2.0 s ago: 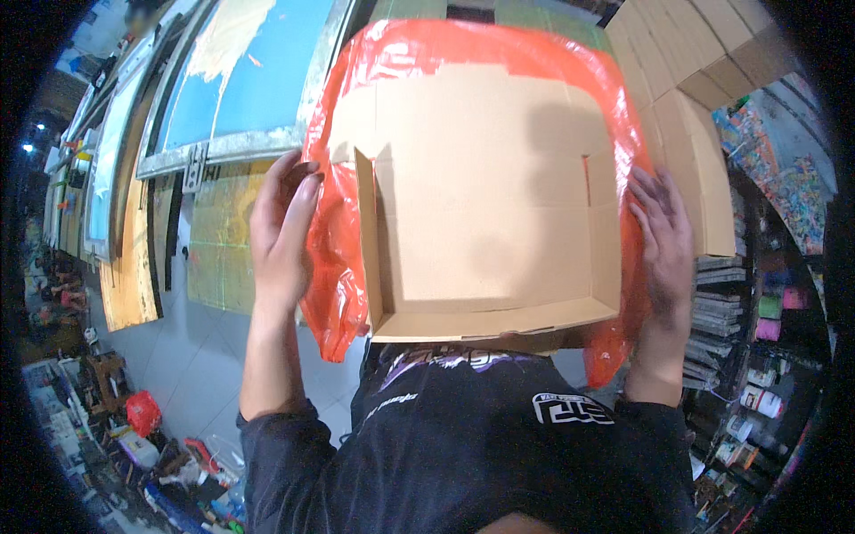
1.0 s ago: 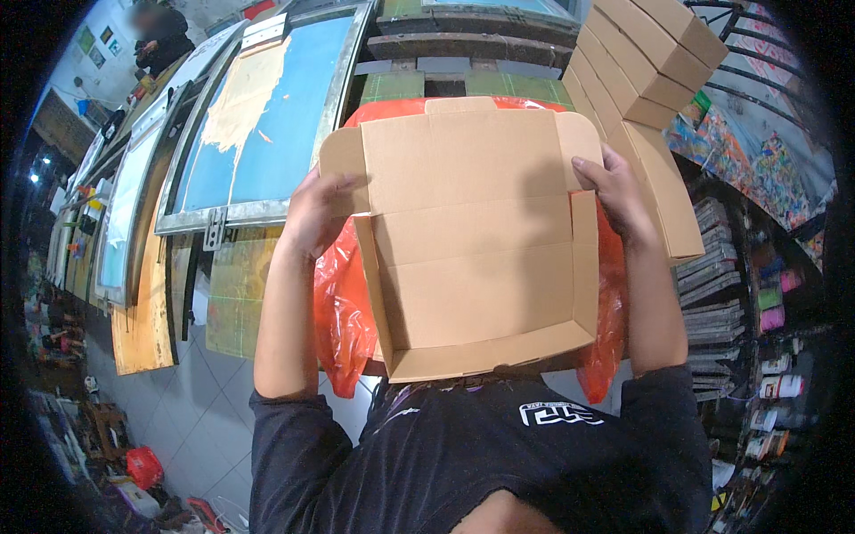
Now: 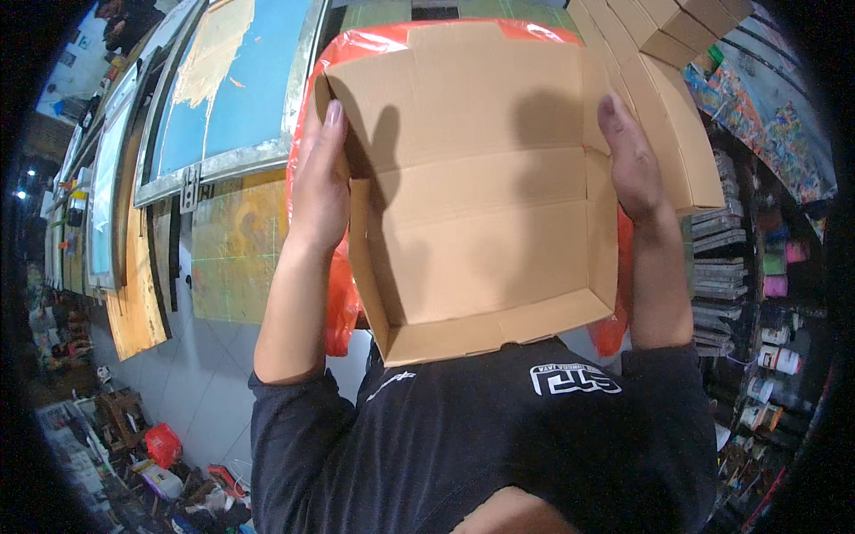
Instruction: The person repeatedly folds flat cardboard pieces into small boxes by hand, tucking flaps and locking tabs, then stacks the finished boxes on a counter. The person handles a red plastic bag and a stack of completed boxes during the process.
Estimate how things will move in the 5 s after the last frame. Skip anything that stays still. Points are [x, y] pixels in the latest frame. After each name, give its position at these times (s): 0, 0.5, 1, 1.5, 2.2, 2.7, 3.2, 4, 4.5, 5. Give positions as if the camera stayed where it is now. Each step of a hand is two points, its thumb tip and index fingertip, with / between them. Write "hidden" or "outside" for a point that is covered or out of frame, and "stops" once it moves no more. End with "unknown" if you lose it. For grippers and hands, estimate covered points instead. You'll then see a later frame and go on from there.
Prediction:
brown cardboard folding box: [474, 207] [487, 226] [472, 218] [460, 239] [464, 241] [464, 241] [465, 243] [463, 245] [465, 239] [463, 233]
left hand: [298, 104]/[326, 89] [284, 174]/[323, 145] [296, 134]/[326, 122] [335, 204]/[306, 168] [371, 242]/[389, 232] [373, 240]/[388, 230] [367, 244]/[389, 235] [368, 244]/[390, 236] [369, 243]/[390, 230] [371, 243]/[390, 228]
right hand: [609, 94]/[582, 75] [625, 162]/[609, 130] [588, 191]/[613, 140] [568, 226]/[561, 206] [569, 233]/[549, 219] stops

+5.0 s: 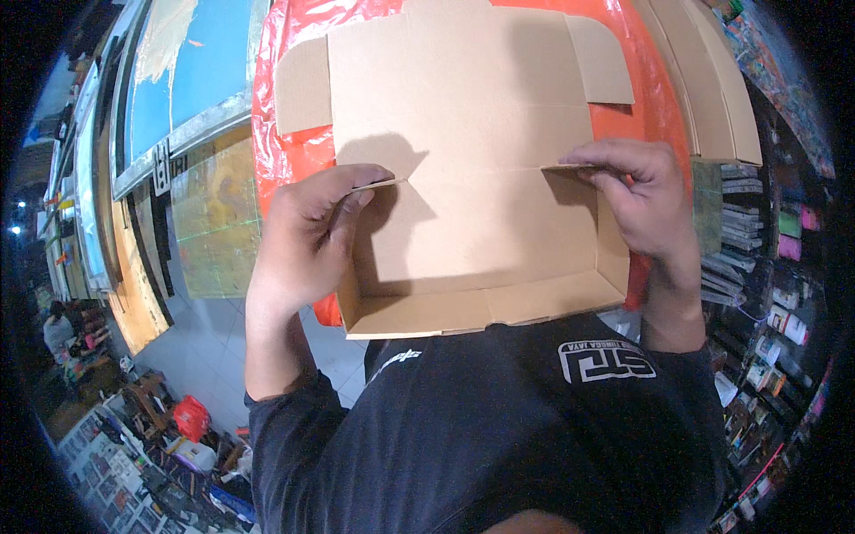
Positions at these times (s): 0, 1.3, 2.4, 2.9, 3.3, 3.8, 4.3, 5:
brown cardboard folding box: [470, 174] [464, 174] [474, 168] [482, 169] [487, 176] [489, 178] [508, 217] [532, 225]
left hand: [358, 198]/[379, 177] [313, 150]/[294, 99] [274, 152]/[300, 128] [375, 203]/[339, 150] [225, 249]/[265, 169] [279, 236]/[309, 180] [274, 258]/[291, 185] [235, 262]/[295, 173]
right hand: [599, 174]/[572, 158] [601, 153]/[658, 99] [637, 115]/[631, 94] [641, 131]/[636, 107] [703, 182]/[679, 133] [677, 174]/[666, 123] [676, 205]/[650, 128] [743, 223]/[663, 122]

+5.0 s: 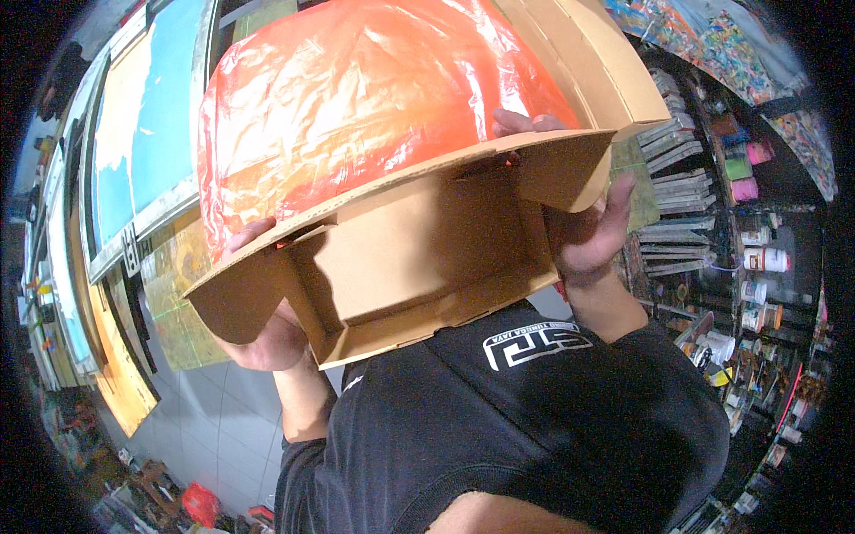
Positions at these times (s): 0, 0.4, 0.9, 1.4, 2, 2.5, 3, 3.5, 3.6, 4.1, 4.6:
brown cardboard folding box: [414, 240] [415, 227] [421, 201] [387, 173] [383, 163] [389, 172] [386, 167] [381, 169] [383, 170] [387, 170] [368, 190]
left hand: [201, 318]/[235, 239] [179, 273]/[252, 223] [251, 255]/[277, 181] [240, 224]/[226, 170] [230, 187]/[228, 159] [235, 174]/[235, 158] [233, 181]/[224, 166] [231, 188]/[228, 173] [233, 188]/[228, 174] [192, 243]/[207, 198] [195, 261]/[207, 215]
right hand: [638, 174]/[532, 116] [615, 137]/[530, 126] [533, 94]/[507, 112] [536, 126]/[503, 69] [475, 100]/[461, 45] [488, 110]/[481, 74] [493, 102]/[485, 75] [495, 101]/[480, 89] [494, 100]/[479, 88] [553, 89]/[519, 75] [602, 116]/[542, 92]

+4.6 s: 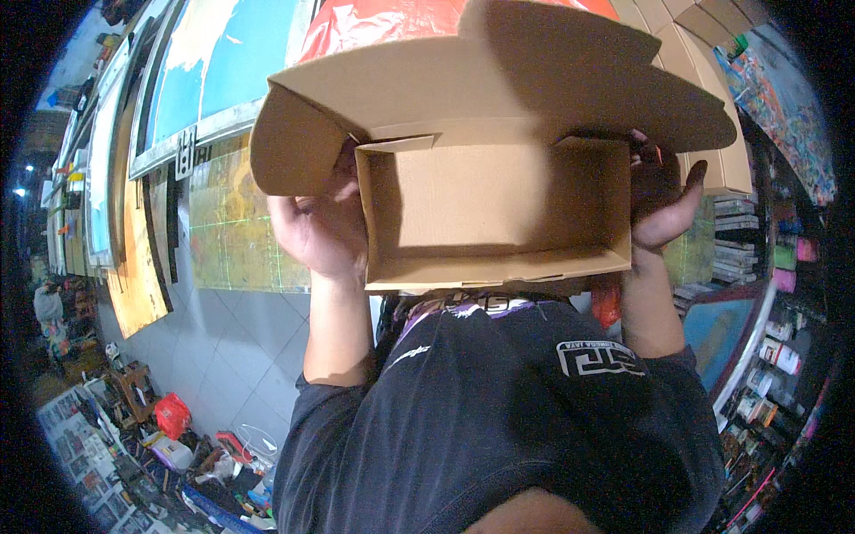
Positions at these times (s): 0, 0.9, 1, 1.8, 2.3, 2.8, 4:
brown cardboard folding box: [492, 163] [504, 172] [505, 175] [509, 169] [511, 191] [509, 202] [503, 156]
left hand: [272, 178]/[303, 132] [324, 172]/[334, 117] [324, 173]/[334, 121] [349, 152]/[342, 115] [335, 161]/[363, 142] [368, 180]/[351, 136] [482, 232]/[386, 123]
right hand: [701, 170]/[661, 130] [681, 183]/[665, 141] [681, 184]/[665, 142] [669, 170]/[653, 136] [651, 160]/[636, 138] [643, 178]/[634, 141] [570, 223]/[587, 131]

